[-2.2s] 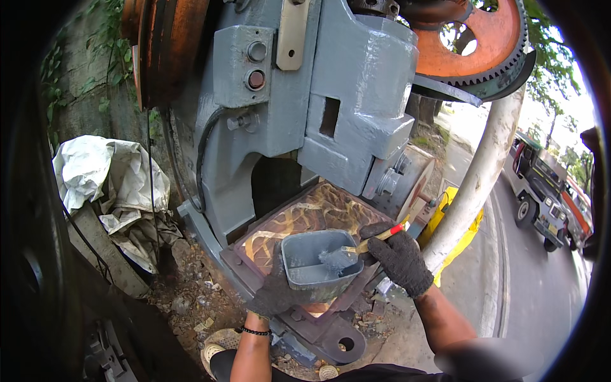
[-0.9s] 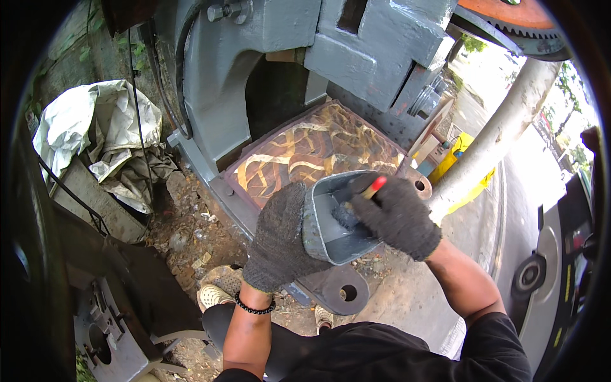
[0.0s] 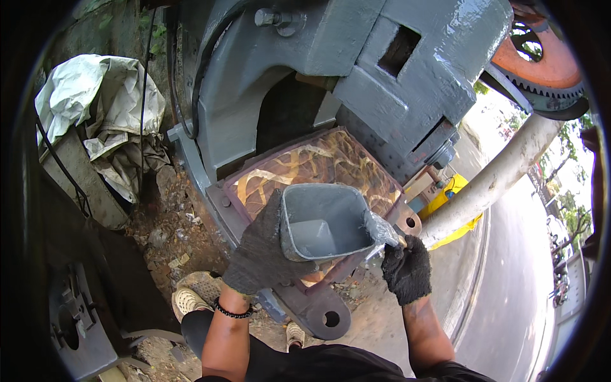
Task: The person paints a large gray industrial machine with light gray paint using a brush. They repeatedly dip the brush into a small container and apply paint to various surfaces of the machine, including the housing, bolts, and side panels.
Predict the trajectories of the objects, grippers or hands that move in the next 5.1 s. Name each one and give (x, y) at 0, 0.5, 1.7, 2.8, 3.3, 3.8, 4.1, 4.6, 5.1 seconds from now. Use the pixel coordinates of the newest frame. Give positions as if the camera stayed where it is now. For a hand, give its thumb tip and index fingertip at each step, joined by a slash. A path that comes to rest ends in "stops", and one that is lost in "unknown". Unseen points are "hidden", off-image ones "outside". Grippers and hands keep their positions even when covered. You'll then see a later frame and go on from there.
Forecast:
gray plastic paint container: (325, 223) (315, 225) stops
paintbrush with red-tipped wooden handle: (391, 237) (386, 225) (488, 222) (415, 21) outside outside outside (398, 31) hidden
left hand: (318, 266)/(290, 193) (300, 266)/(272, 196) (284, 269)/(267, 211) (238, 242)/(214, 205) (243, 242)/(221, 205) (243, 244)/(222, 205) stops
right hand: (393, 242)/(395, 234) (384, 242)/(386, 234) (505, 230)/(501, 220) (416, 77)/(394, 55) outside outside unknown

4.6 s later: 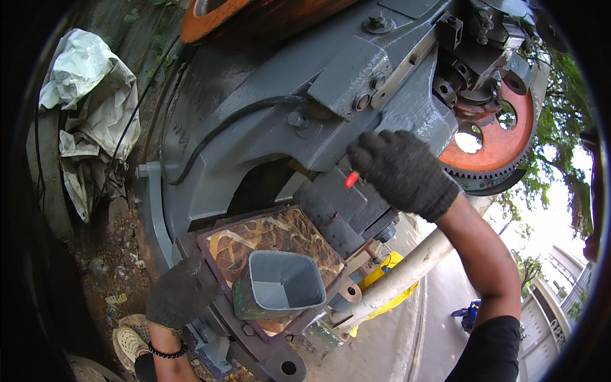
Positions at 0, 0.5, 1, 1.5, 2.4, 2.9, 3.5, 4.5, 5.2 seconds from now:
paintbrush with red-tipped wooden handle: (374, 149) (450, 109) (413, 158) (403, 181) (350, 209) (442, 155) (422, 163) (326, 248) (348, 225)
right hand: (374, 172)/(354, 152) (436, 122)/(434, 96) (406, 187)/(400, 156) (398, 228)/(392, 201) (334, 246)/(313, 217) (451, 140)/(443, 123) (416, 162)/(409, 150) (322, 269)/(309, 252) (331, 250)/(324, 237)

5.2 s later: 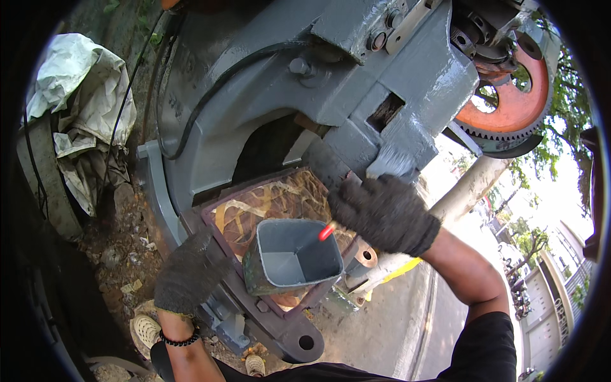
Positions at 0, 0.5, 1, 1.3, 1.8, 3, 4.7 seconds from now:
paintbrush with red-tipped wooden handle: (367, 185) (431, 132) (324, 218) (384, 153) (388, 104) (387, 130) (395, 118)
right hand: (348, 215)/(339, 201) (420, 139)/(419, 105) (321, 244)/(300, 225) (378, 154)/(372, 130) (396, 145)/(368, 120) (393, 153)/(380, 133) (392, 140)/(382, 117)

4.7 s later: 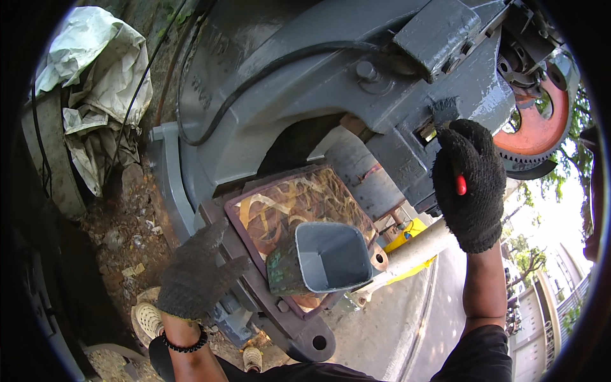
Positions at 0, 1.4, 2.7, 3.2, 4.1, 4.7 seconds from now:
paintbrush with red-tipped wooden handle: (451, 137) (410, 231) (368, 243) (381, 247) (482, 157) (462, 129)
left hand: (248, 265)/(220, 227) (249, 260)/(225, 222) (242, 263)/(219, 231) (239, 264)/(215, 228) (226, 262)/(208, 222) (231, 264)/(210, 223)
right hand: (443, 157)/(441, 134) (416, 245)/(415, 225) (392, 236)/(386, 228) (401, 248)/(392, 245) (483, 188)/(489, 174) (457, 164)/(455, 138)

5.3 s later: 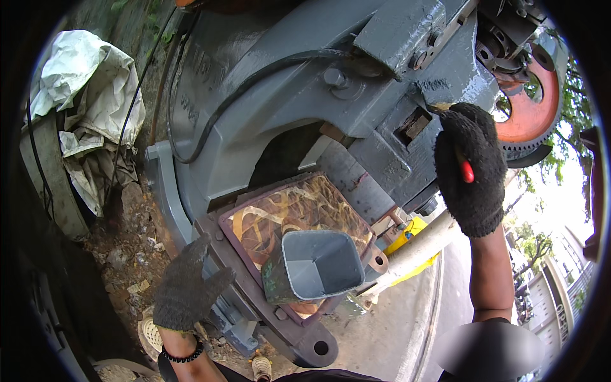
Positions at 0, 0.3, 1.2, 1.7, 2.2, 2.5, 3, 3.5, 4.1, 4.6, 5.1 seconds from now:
paintbrush with red-tipped wooden handle: (444, 115) (398, 159) (392, 155) (490, 109) (366, 184) (401, 175) (414, 154) (431, 159) (414, 144) (416, 167) (424, 212)
left hand: (232, 277)/(206, 240) (233, 276)/(207, 240) (233, 276)/(210, 242) (234, 273)/(211, 238) (236, 275)/(211, 240) (239, 274)/(213, 239) (243, 271)/(218, 239) (246, 278)/(218, 245) (242, 277)/(215, 242) (242, 273)/(217, 242) (243, 275)/(220, 240)
right hand: (438, 146)/(434, 122) (402, 191)/(395, 165) (393, 185)/(385, 158) (491, 112)/(492, 95) (363, 222)/(350, 201) (399, 195)/(401, 178) (430, 157)/(428, 152) (430, 137)/(432, 132) (423, 135)/(424, 126) (423, 184)/(412, 165) (433, 246)/(420, 226)

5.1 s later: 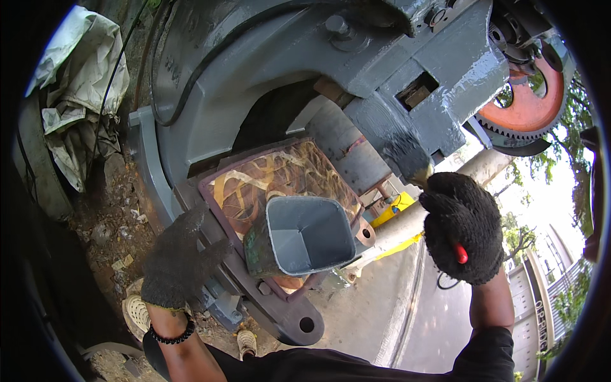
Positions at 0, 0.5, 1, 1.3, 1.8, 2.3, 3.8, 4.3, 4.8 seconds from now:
paintbrush with red-tipped wooden handle: (427, 183) (429, 193) (419, 199) (373, 149) (368, 150) (391, 153) (436, 268) (392, 263) (382, 188)
left hand: (223, 247)/(199, 208) (223, 249)/(199, 210) (226, 250)/(205, 213) (231, 254)/(212, 220) (235, 257)/(218, 224) (235, 260)/(219, 225) (188, 176)/(199, 154) (188, 208)/(213, 181) (187, 223)/(224, 187)
right hand: (433, 222)/(422, 199) (429, 238)/(425, 214) (411, 246)/(403, 214) (371, 206)/(365, 169) (370, 205)/(363, 170) (392, 211)/(388, 171) (445, 270)/(454, 270) (374, 265)/(396, 255) (365, 199)/(375, 195)

